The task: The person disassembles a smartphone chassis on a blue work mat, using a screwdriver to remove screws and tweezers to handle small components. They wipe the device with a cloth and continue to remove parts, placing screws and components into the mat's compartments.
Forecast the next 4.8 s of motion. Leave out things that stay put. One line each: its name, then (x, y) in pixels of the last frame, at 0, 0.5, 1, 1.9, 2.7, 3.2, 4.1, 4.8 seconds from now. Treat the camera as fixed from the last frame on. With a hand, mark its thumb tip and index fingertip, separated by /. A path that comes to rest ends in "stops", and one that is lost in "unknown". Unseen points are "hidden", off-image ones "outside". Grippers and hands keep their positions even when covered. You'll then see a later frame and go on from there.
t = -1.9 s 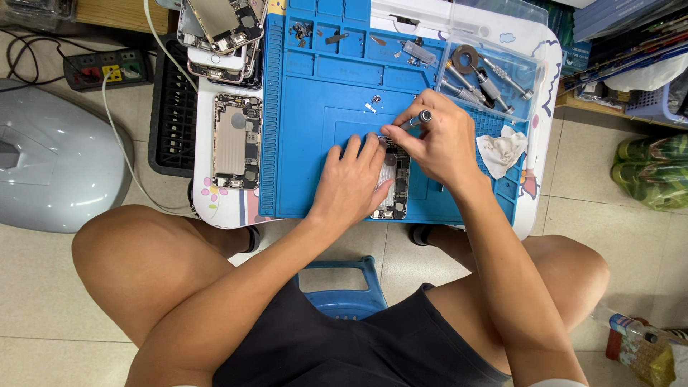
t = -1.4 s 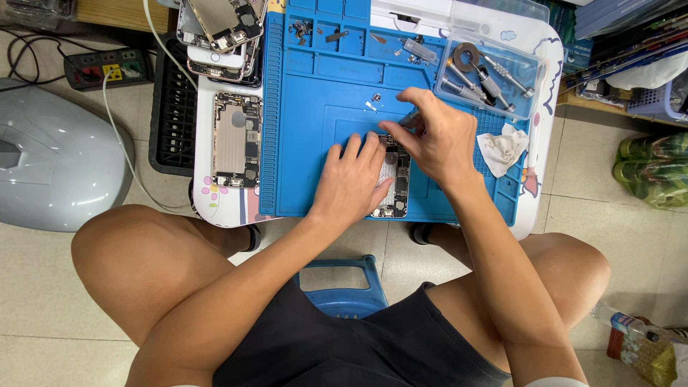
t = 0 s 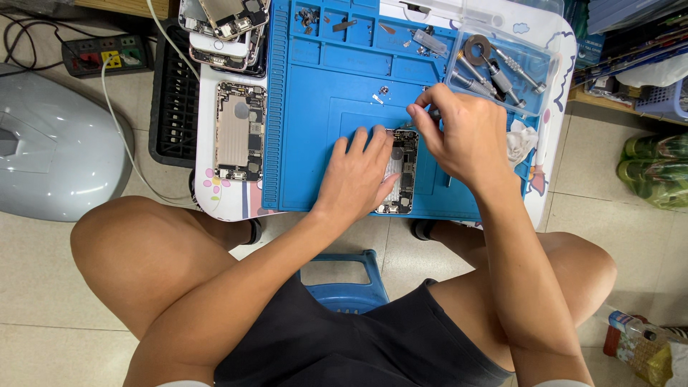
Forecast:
silver-blue precision screwdriver: (432, 113) (422, 119) (443, 134) (420, 127) hidden hidden hidden hidden
right hand: (417, 109)/(424, 109) (415, 119)/(415, 115) (426, 124)/(433, 130) (416, 129)/(413, 122) (408, 103)/(409, 95) (412, 109)/(403, 102) (412, 109)/(399, 102) (405, 104)/(407, 97)

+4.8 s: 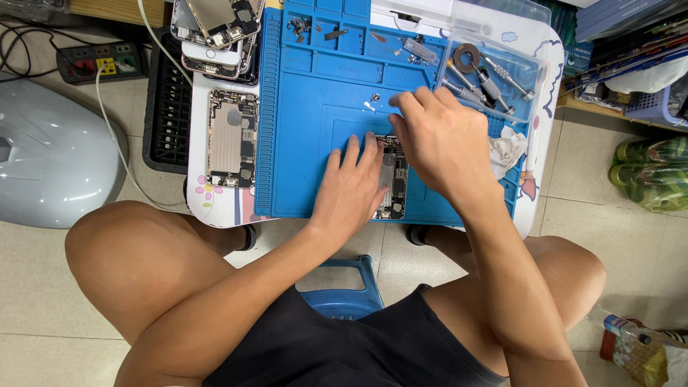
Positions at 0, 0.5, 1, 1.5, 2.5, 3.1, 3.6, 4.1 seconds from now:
right hand: (396, 113)/(399, 105) (403, 116)/(393, 110) (404, 116)/(395, 104) (401, 115)/(400, 113) (403, 118)/(405, 122) (403, 119)/(406, 122) (403, 116)/(406, 119) (402, 119)/(401, 118)

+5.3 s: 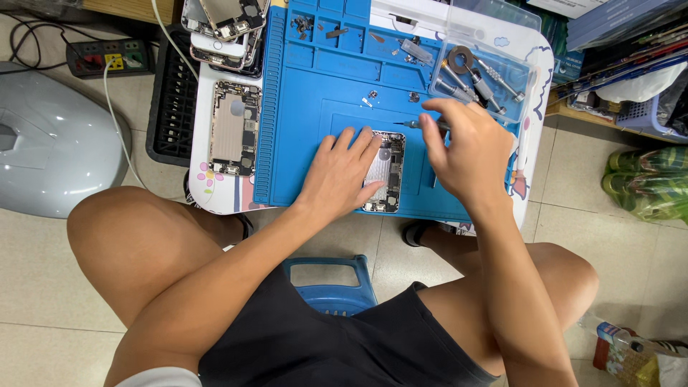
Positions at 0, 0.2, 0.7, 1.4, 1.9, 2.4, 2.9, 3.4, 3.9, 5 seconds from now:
silver-blue precision screwdriver: (432, 125) (451, 134) (444, 135) (421, 132) (413, 129) (410, 125) (396, 103) (403, 120) (414, 129) (408, 143)
right hand: (428, 113)/(424, 106) (447, 125)/(448, 120) (429, 134)/(434, 131) (406, 122)/(398, 127) (399, 124)/(394, 130) (394, 118)/(390, 126) (385, 109)/(392, 121) (388, 117)/(390, 125) (392, 126)/(391, 131) (387, 136)/(383, 139)

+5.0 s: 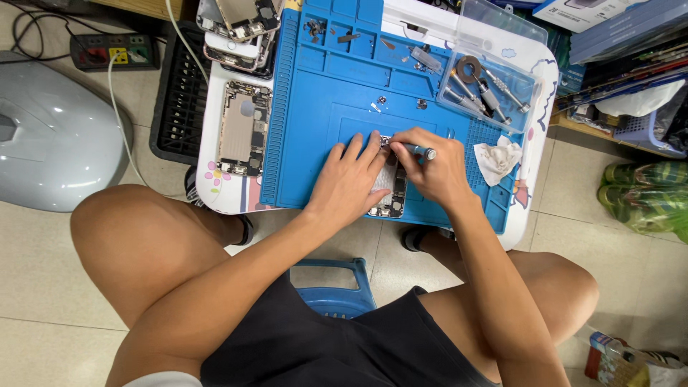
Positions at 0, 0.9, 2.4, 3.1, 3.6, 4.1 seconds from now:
silver-blue precision screwdriver: (415, 149) (432, 118) (452, 149) (479, 148) (462, 154) (465, 153)
left hand: (389, 193)/(382, 153) (385, 187)/(386, 149) (410, 140)/(417, 136) (409, 143)/(417, 139) (405, 148)/(412, 146) (405, 151)/(414, 146)
right hand: (395, 141)/(390, 144) (412, 109)/(411, 107) (424, 141)/(425, 136) (447, 136)/(441, 137) (437, 145)/(430, 148) (434, 143)/(430, 147)

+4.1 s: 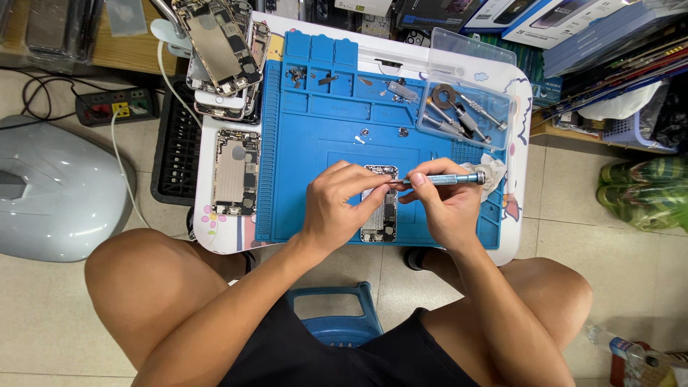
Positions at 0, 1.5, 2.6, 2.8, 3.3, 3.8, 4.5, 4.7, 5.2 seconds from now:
silver-blue precision screwdriver: (443, 180) (398, 156) (398, 160) (399, 160) (399, 158) (399, 158) (425, 157) stops
left hand: (386, 183)/(393, 178) (368, 205)/(362, 178) (369, 206)/(362, 178) (369, 206)/(362, 179) (369, 207)/(362, 179) (369, 207)/(362, 179) (378, 179)/(381, 169) (380, 179)/(385, 173) (379, 178)/(383, 175)
right hand: (412, 173)/(410, 176) (383, 152)/(384, 161) (380, 158)/(384, 164) (380, 156)/(383, 163) (382, 156)/(385, 163) (380, 155)/(385, 163) (414, 147)/(406, 161) stops

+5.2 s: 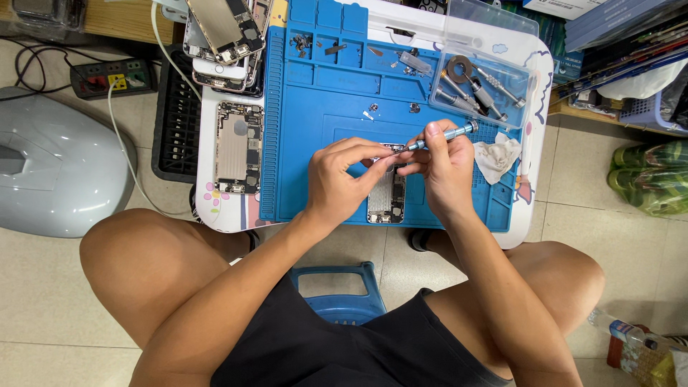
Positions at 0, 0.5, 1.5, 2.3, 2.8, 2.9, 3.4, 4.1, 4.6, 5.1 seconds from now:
silver-blue precision screwdriver: (441, 137) (441, 139) (420, 130) (416, 131) (413, 131) (411, 131) (403, 135) (402, 125) hidden hidden
left hand: (389, 155)/(393, 152) (388, 158)/(392, 155) (375, 179)/(370, 148) stops
right hand: (432, 125)/(422, 139) (433, 128)/(424, 140) (398, 124)/(401, 137) (395, 126)/(396, 137) (391, 128)/(395, 136) (389, 128)/(395, 136) (379, 134)/(389, 137) (393, 123)/(393, 123) (395, 127)/(388, 124) (397, 127)/(393, 127)

